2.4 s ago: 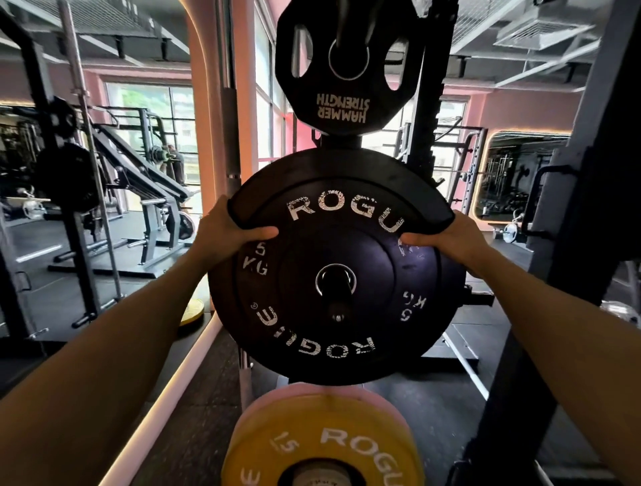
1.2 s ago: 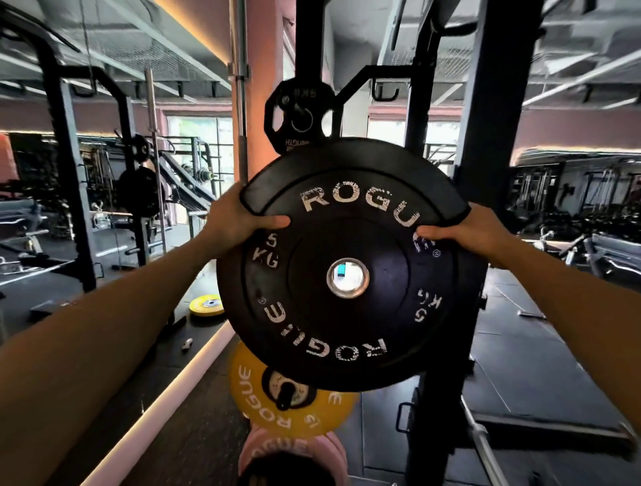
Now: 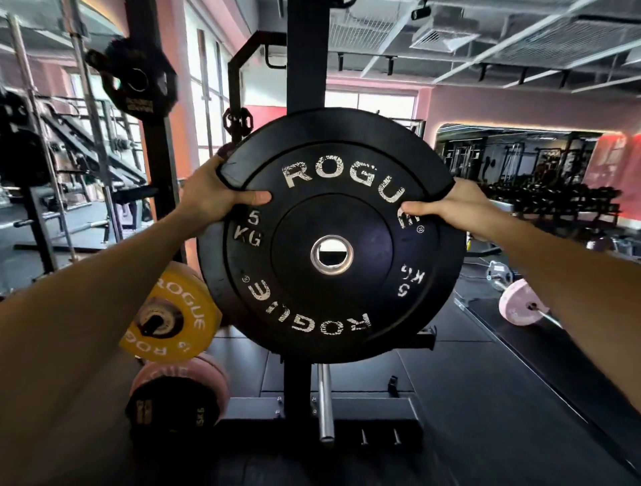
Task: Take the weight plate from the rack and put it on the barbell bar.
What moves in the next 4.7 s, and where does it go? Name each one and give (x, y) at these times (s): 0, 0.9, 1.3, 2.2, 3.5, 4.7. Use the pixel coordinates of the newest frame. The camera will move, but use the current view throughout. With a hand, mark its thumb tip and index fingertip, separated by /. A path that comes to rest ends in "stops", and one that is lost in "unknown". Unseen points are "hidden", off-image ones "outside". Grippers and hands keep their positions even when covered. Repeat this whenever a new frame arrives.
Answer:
black Rogue 5 kg weight plate: (332, 246) (338, 360) (333, 400) (327, 421) (323, 353) (323, 342)
left hand: (271, 195)/(245, 166) (308, 351)/(282, 328) (304, 400)/(283, 374) (295, 426)/(274, 402) (299, 352)/(285, 342) (302, 340)/(286, 320)
right hand: (402, 208)/(414, 192) (386, 352)/(392, 337) (377, 405)/(383, 386) (362, 422)/(370, 399) (348, 350)/(353, 338) (343, 338)/(361, 321)

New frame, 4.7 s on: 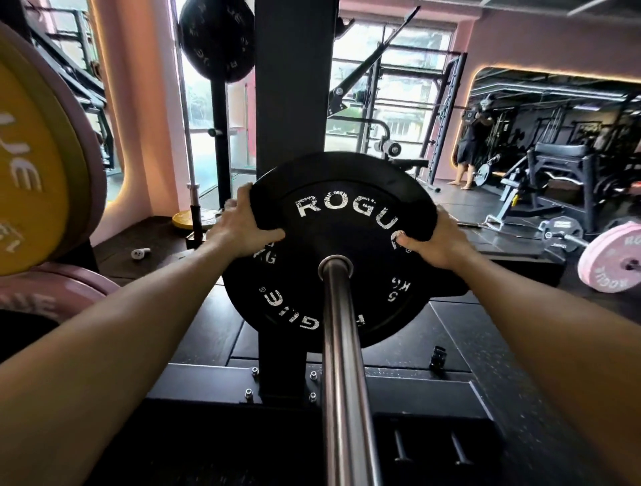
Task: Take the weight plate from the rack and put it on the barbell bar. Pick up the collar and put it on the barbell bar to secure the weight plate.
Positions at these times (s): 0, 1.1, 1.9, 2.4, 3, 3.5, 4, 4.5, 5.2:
black barbell collar clamp: (438, 359) (438, 359) (438, 359) (438, 359) (438, 359) (437, 357) (440, 362) (451, 340) (496, 335)
left hand: (285, 233)/(250, 187) outside/(555, 373) (598, 375)/(550, 346) (490, 341)/(468, 324) (456, 347)/(440, 337) (449, 373)/(433, 351) (449, 367)/(442, 351) (445, 343)/(445, 332) (511, 343)/(494, 321)
right hand: (390, 235)/(429, 208) outside outside (534, 333)/(535, 319) (465, 341)/(464, 331) (447, 360)/(441, 348) (453, 364)/(442, 354) (463, 338)/(458, 330) (515, 338)/(516, 325)

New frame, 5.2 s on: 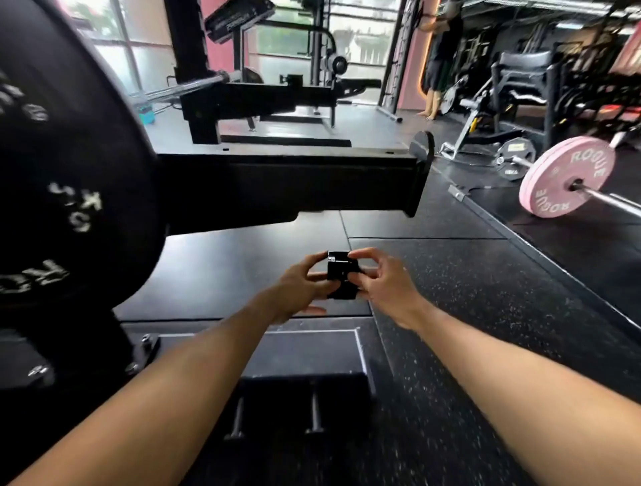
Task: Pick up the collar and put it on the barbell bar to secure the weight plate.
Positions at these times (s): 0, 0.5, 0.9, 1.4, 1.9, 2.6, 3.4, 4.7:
black barbell collar clamp: (343, 276) (296, 321) (82, 485) hidden hidden hidden hidden hidden
left hand: (338, 288)/(331, 257) (257, 422)/(258, 314) unknown
right hand: (348, 279)/(346, 260) (289, 391)/(281, 350) unknown

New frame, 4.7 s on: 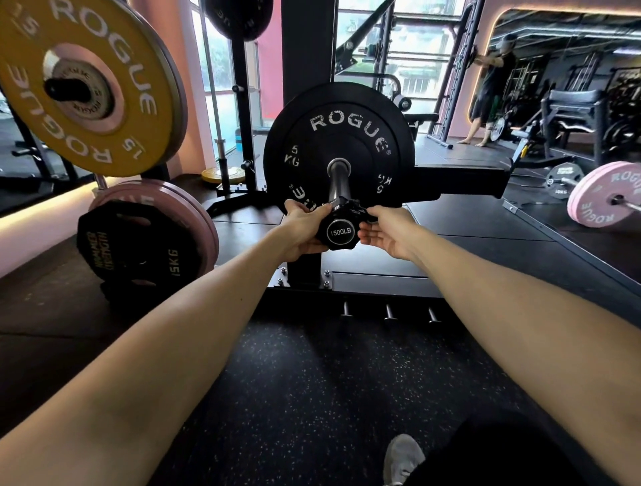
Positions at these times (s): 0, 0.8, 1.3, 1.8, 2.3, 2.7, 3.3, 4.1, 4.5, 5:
black barbell collar clamp: (342, 226) (340, 180) (340, 172) (340, 169) (341, 167) (340, 167) (339, 166) (338, 169) (338, 170) (340, 163)
left hand: (332, 201)/(310, 210) (331, 172)/(327, 182) (332, 162)/(330, 171) (332, 162)/(330, 170) (332, 162)/(331, 169) (332, 162)/(330, 170) (330, 164)/(329, 175) (330, 153)/(333, 174) (328, 157)/(329, 174) (328, 157)/(331, 155)
right hand: (369, 212)/(365, 218) (356, 180)/(353, 189) (355, 167)/(353, 177) (353, 163)/(356, 172) (361, 155)/(362, 158) (349, 136)/(351, 155) (351, 146)/(344, 154) (350, 173)/(353, 174) (350, 174)/(354, 174) (353, 170)/(351, 169)

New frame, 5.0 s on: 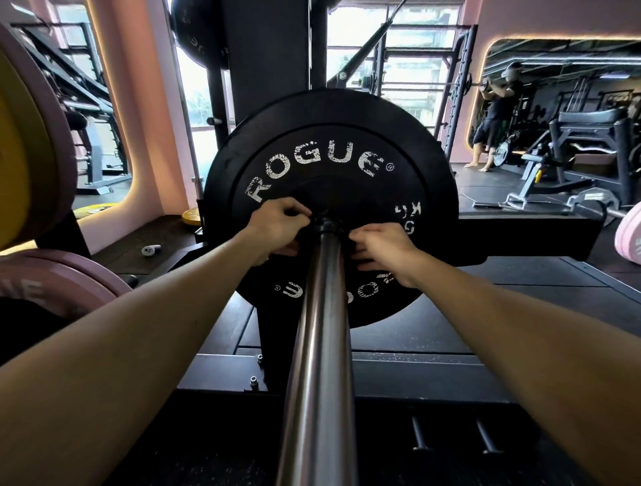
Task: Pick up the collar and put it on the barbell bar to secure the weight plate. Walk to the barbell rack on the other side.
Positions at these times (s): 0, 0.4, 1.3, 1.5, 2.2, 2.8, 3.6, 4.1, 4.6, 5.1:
left hand: (306, 218)/(311, 215) (301, 291)/(301, 274) unknown
right hand: (351, 238)/(347, 236) (363, 287)/(359, 278) unknown

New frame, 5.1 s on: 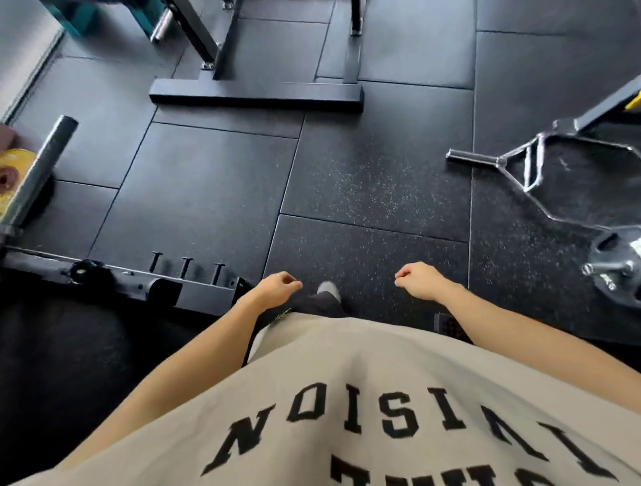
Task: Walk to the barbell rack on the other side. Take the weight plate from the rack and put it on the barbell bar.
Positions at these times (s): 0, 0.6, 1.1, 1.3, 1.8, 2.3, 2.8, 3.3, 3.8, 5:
left hand: (301, 283)/(294, 285) (266, 129)/(263, 140) (198, 69)/(199, 84) (167, 61)/(169, 72) (80, 48)/(87, 61) (24, 37)/(33, 51) outside outside outside outside
right hand: (395, 278)/(394, 278) (337, 121)/(336, 126) (259, 43)/(262, 49) (217, 23)/(220, 29) (115, 4)/(122, 12) outside/(60, 6) outside/(6, 11) outside outside outside

